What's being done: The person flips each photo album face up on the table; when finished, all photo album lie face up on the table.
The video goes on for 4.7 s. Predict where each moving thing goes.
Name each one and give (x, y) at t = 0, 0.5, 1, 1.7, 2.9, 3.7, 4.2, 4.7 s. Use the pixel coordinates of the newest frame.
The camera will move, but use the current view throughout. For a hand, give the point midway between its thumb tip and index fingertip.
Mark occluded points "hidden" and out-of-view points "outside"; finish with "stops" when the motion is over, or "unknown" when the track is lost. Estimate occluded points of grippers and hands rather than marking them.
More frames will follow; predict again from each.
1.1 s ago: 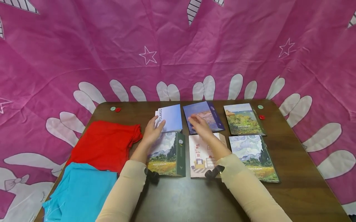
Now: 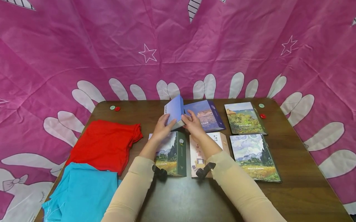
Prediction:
light blue Polaroid photo album: (175, 112) (175, 110) (166, 109) (163, 114) (168, 116) stops
left hand: (171, 116) (171, 113) (166, 110) (154, 113) (155, 116) (179, 116) (191, 119) (199, 124)
right hand: (183, 113) (179, 112) (170, 115) (170, 119) (172, 119) (201, 109) (212, 118) (215, 114)

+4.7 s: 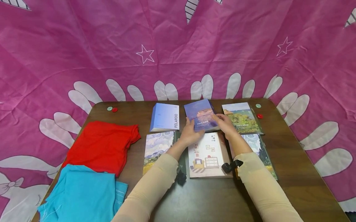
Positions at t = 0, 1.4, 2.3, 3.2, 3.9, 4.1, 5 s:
purple seascape photo album: (201, 115) (191, 108) (199, 114) stops
green coastal cliff photo album: (243, 118) (243, 118) (243, 118) (243, 118) (243, 118) (243, 118) (235, 118)
left hand: (197, 124) (188, 104) (187, 111) (191, 111) (214, 117) (220, 119) (227, 124)
right hand: (213, 114) (197, 111) (208, 114) (212, 113) (236, 110) (246, 111) (249, 116)

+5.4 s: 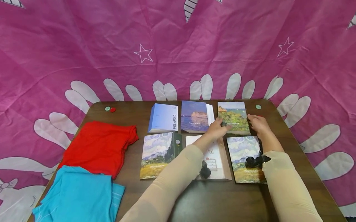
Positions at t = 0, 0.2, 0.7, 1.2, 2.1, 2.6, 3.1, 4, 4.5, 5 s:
green coastal cliff photo album: (234, 118) (234, 117) (240, 113) (232, 111) (237, 120) (233, 120) stops
left hand: (226, 121) (227, 121) (232, 119) (227, 106) (226, 112) (208, 112) (186, 118) (158, 136) (151, 146) (157, 148)
right hand: (249, 114) (249, 112) (250, 107) (237, 106) (244, 111) (238, 112) (220, 117) (187, 136) (176, 145) (181, 142)

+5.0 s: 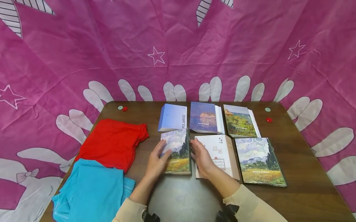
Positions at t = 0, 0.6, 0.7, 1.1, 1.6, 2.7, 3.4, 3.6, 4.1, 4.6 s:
green wheat field photo album: (176, 151) (180, 147) (181, 147) (170, 144) (164, 146) (171, 151) stops
left hand: (167, 145) (169, 140) (170, 139) (169, 136) (158, 136) (157, 141) (182, 143) (189, 147) unknown
right hand: (189, 141) (188, 138) (187, 136) (176, 140) (173, 148) (184, 146) (211, 141) (222, 142) (225, 148) (227, 144)

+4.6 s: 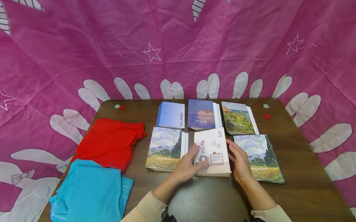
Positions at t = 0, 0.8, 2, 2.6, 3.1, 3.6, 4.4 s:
left hand: (203, 153) (212, 150) (195, 144) (199, 144) (212, 142) (233, 150) (244, 157)
right hand: (225, 142) (226, 140) (215, 143) (216, 140) (228, 140) (253, 140) (272, 145)

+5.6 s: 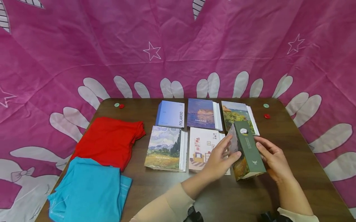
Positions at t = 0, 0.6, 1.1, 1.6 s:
green wheat field photo album: (246, 150) (234, 150) (227, 151) hidden
left hand: (234, 143) (226, 145) (224, 147) unknown
right hand: (253, 141) (241, 149) (242, 150) unknown

